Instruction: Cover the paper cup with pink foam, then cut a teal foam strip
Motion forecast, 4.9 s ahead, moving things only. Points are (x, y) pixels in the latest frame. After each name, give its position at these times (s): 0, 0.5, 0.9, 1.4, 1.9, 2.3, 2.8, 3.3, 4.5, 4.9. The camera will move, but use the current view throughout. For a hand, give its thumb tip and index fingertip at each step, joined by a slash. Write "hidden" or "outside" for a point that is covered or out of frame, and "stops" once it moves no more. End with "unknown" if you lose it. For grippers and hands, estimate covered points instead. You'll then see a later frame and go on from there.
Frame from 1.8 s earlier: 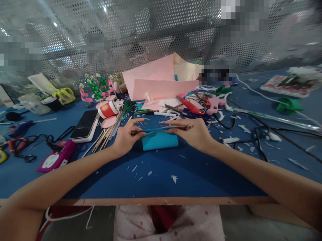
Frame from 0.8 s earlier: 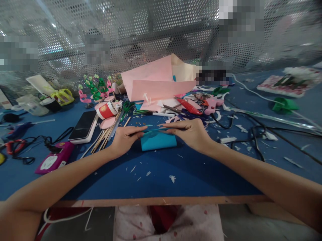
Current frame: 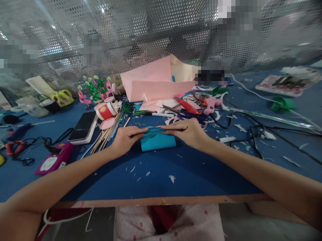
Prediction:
left hand: (144, 134)/(149, 130) (143, 133)/(149, 129) (142, 132)/(149, 130) (144, 134)/(149, 130) (142, 132)/(148, 128) (142, 132)/(148, 129) (142, 132)/(148, 128) (142, 132)/(145, 124) (142, 132)/(148, 129) (142, 132)/(148, 130)

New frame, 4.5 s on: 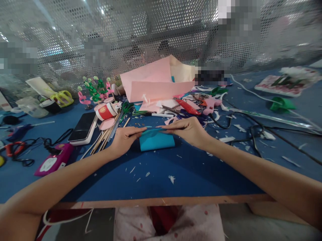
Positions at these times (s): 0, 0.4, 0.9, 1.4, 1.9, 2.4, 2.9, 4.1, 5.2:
teal foam sheet: (157, 141) (157, 141) (157, 141) (156, 127) (154, 134) (154, 136) (153, 138) stops
left hand: (141, 132)/(147, 129) (141, 133)/(148, 130) (142, 133)/(148, 131) (140, 135)/(150, 128) (143, 146)/(154, 136) (141, 148)/(154, 141) (145, 154)/(151, 147) (148, 147)/(154, 142) (147, 148)/(155, 141)
right hand: (165, 132)/(160, 127) (166, 131)/(160, 129) (167, 131)/(160, 129) (173, 126)/(163, 130) (171, 135)/(164, 139) (171, 138)/(164, 143) (171, 155)/(161, 146) (172, 157)/(161, 146) (158, 134)/(151, 123)

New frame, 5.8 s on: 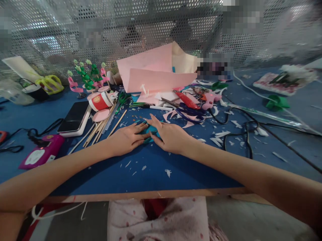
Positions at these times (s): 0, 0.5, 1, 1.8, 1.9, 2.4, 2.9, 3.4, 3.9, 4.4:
teal foam sheet: (152, 131) (154, 131) (154, 132) (155, 132) (155, 132) (153, 132) (154, 133) (154, 137) stops
left hand: (145, 141)/(151, 135) (142, 141)/(149, 136) (143, 142)/(149, 135) (144, 143)/(151, 138) (145, 144)/(152, 138) (145, 133)/(137, 112) (149, 125)/(145, 113) (152, 123)/(150, 130) (148, 121)/(145, 132) (146, 121)/(143, 129)
right hand: (153, 134)/(149, 115) (152, 136)/(158, 117) (158, 130)/(157, 117) (165, 131)/(154, 121) (164, 131)/(154, 120) (164, 131)/(154, 122) (155, 127)/(156, 118) (157, 127)/(162, 130) stops

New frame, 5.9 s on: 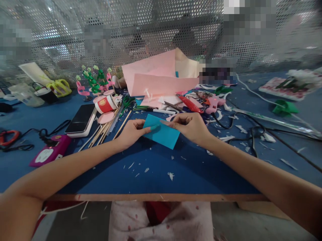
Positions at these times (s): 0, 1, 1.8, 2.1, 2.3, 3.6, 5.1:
teal foam sheet: (162, 131) (161, 117) (159, 115) (161, 124) (159, 129) (159, 133) (162, 135)
left hand: (156, 129)/(154, 128) (151, 128)/(151, 119) (150, 124)/(149, 117) (146, 124)/(149, 121) (144, 119)/(146, 116) (149, 126)/(149, 121) (151, 128)/(152, 122)
right hand: (164, 124)/(174, 130) (166, 123)/(168, 126) (170, 124)/(168, 117) (172, 120)/(179, 127) (170, 126)/(177, 124) (167, 125)/(164, 119) (166, 124)/(164, 121)

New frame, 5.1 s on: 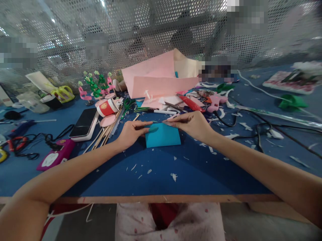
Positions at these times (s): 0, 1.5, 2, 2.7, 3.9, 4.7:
teal foam sheet: (163, 135) (162, 134) (163, 136) (165, 136) (165, 137) (160, 129)
left hand: (152, 129)/(153, 123) (152, 129)/(151, 122) (151, 127)/(152, 123) (152, 131)/(156, 124) (150, 129)/(156, 125) (142, 140)/(162, 138)
right hand: (167, 124)/(165, 122) (168, 124)/(165, 122) (167, 124)/(166, 122) (168, 124)/(166, 123) (169, 124)/(165, 122) (176, 129)/(168, 133)

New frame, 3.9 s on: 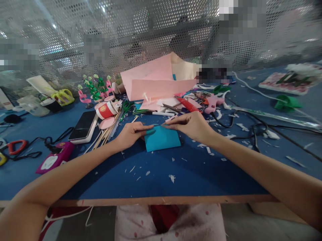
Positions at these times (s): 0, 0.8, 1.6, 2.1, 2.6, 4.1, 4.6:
teal foam sheet: (163, 139) (158, 131) (160, 134) (161, 134) (160, 135) stops
left hand: (148, 131)/(154, 127) (141, 142)/(159, 139) (154, 138)/(156, 130) (152, 139)/(156, 131) (149, 141)/(158, 135) (144, 141)/(157, 130) (144, 139)/(155, 128)
right hand: (166, 126)/(163, 124) (174, 131)/(166, 135) (165, 135)/(166, 135) (166, 132)/(165, 128) (168, 133)/(160, 127) (171, 136)/(157, 128) (172, 138)/(159, 123)

